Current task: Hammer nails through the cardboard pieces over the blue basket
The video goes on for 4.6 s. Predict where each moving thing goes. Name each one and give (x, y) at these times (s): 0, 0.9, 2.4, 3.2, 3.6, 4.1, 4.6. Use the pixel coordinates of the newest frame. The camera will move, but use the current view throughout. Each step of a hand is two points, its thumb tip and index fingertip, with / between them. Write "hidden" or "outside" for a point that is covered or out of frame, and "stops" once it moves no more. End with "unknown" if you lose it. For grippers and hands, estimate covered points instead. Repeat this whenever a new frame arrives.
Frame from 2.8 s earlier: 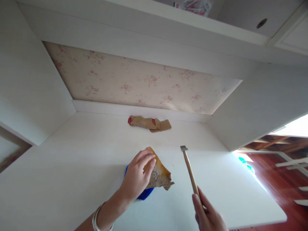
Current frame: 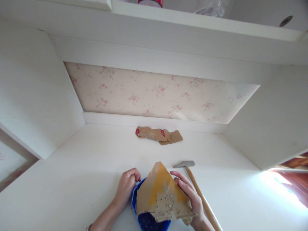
yellow and brown perforated cardboard piece: (162, 195) (160, 194) (152, 147) (157, 153) (156, 153) (156, 154) (153, 152)
left hand: (136, 180)/(136, 182) (138, 177)/(139, 177) (151, 154)/(151, 152) (149, 154)/(152, 155) (153, 158)/(154, 157) (155, 161)/(155, 160) (150, 157)/(151, 154)
right hand: (179, 180)/(173, 173) (181, 197)/(175, 175) (161, 156)/(158, 151) (159, 164)/(154, 163) (160, 162)/(155, 161) (158, 163)/(153, 162) (161, 158)/(158, 154)

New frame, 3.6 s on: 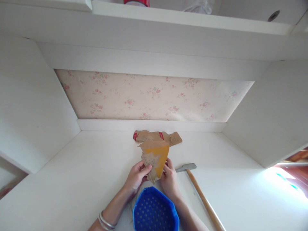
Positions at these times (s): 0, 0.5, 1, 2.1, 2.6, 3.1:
yellow and brown perforated cardboard piece: (155, 158) (155, 160) (151, 158) (155, 155) (140, 149) (147, 150)
left hand: (152, 165)/(153, 163) (153, 168)/(154, 166) (148, 164)/(149, 160) (151, 169)/(148, 176) (140, 157)/(138, 165) (144, 158)/(146, 158)
right hand: (160, 168)/(154, 168) (157, 169)/(152, 169) (160, 164)/(157, 160) (157, 171)/(150, 165) (162, 167)/(154, 163) (159, 167)/(153, 165)

